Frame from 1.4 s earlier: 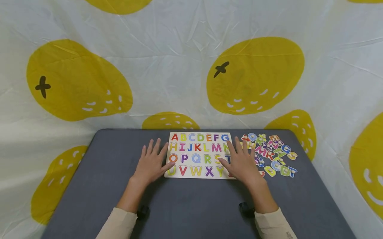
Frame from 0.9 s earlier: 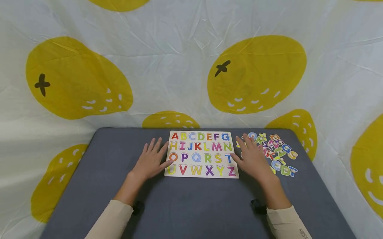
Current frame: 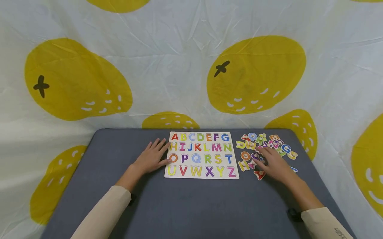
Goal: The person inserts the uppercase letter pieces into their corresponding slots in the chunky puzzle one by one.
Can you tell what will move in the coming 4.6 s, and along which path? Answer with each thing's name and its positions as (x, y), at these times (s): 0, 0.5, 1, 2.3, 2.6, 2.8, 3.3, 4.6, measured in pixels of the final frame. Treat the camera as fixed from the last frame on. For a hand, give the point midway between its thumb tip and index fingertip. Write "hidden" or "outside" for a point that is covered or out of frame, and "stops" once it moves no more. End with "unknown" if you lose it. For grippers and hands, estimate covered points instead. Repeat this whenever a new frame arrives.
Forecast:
red letter A piece: (260, 175) (260, 175) (258, 174) (245, 160) (232, 155) (220, 151) (196, 142) (174, 138)
right hand: (260, 156) (264, 170) (264, 175) (249, 162) (236, 157) (224, 153) (199, 143) (177, 136)

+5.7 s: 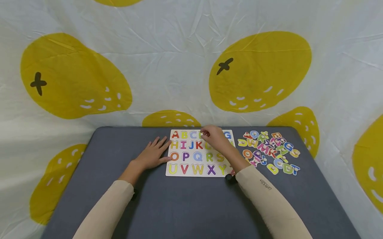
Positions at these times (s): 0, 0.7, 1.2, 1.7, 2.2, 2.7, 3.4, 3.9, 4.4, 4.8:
yellow letter B piece: (273, 169) (273, 169) (273, 169) (272, 169) (263, 162) (241, 153) (207, 141) (190, 136) (184, 135) (184, 135)
right hand: (204, 135) (246, 148) (272, 162) (277, 170) (269, 163) (247, 154) (211, 142) (193, 135) (188, 135) (188, 136)

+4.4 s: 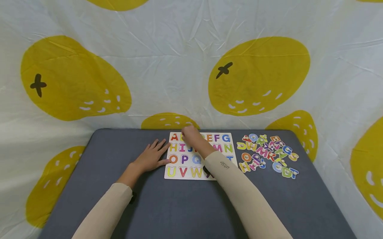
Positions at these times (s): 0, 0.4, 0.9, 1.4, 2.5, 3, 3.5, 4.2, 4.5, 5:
light blue letter C piece: (277, 167) (277, 167) (277, 167) (277, 167) (277, 167) (277, 167) (266, 159) (222, 145) (205, 140) (192, 138)
right hand: (187, 137) (187, 138) (195, 137) (214, 141) (274, 163) (280, 167) (270, 160) (225, 145) (208, 139) (194, 137)

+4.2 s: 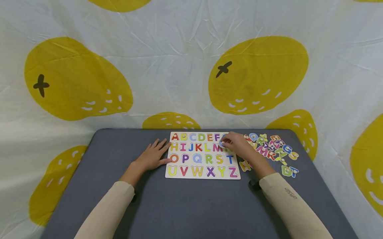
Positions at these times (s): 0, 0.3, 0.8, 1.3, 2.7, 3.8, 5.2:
light blue letter C piece: (222, 144) (206, 139) (193, 137) stops
green letter D piece: (287, 171) (287, 171) (287, 171) (287, 171) (287, 171) (286, 170) (240, 145)
right hand: (225, 144) (208, 139) (195, 137) (194, 137) (235, 145) (290, 171) (246, 147)

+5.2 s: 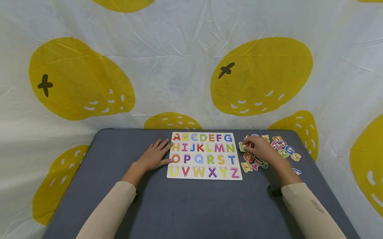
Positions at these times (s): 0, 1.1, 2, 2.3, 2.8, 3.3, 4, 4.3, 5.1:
green letter D piece: (242, 147) (203, 138) stops
right hand: (248, 148) (208, 138) (211, 137) (221, 137) (244, 143) (267, 150) (286, 143) (284, 139) (279, 136)

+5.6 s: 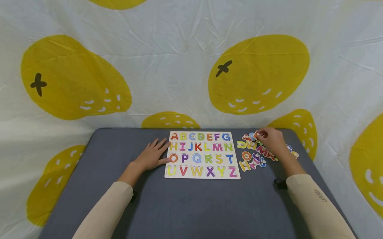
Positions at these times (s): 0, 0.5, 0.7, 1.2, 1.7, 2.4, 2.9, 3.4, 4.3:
orange letter E piece: (257, 135) (229, 135) (219, 135) (210, 136) stops
purple letter F piece: (272, 144) (272, 144) (272, 144) (272, 144) (272, 144) (272, 144) (272, 144) (272, 144) (267, 136)
right hand: (261, 136) (233, 135) (222, 135) (212, 136) (212, 137) (237, 135) (275, 138) (286, 142) (272, 136)

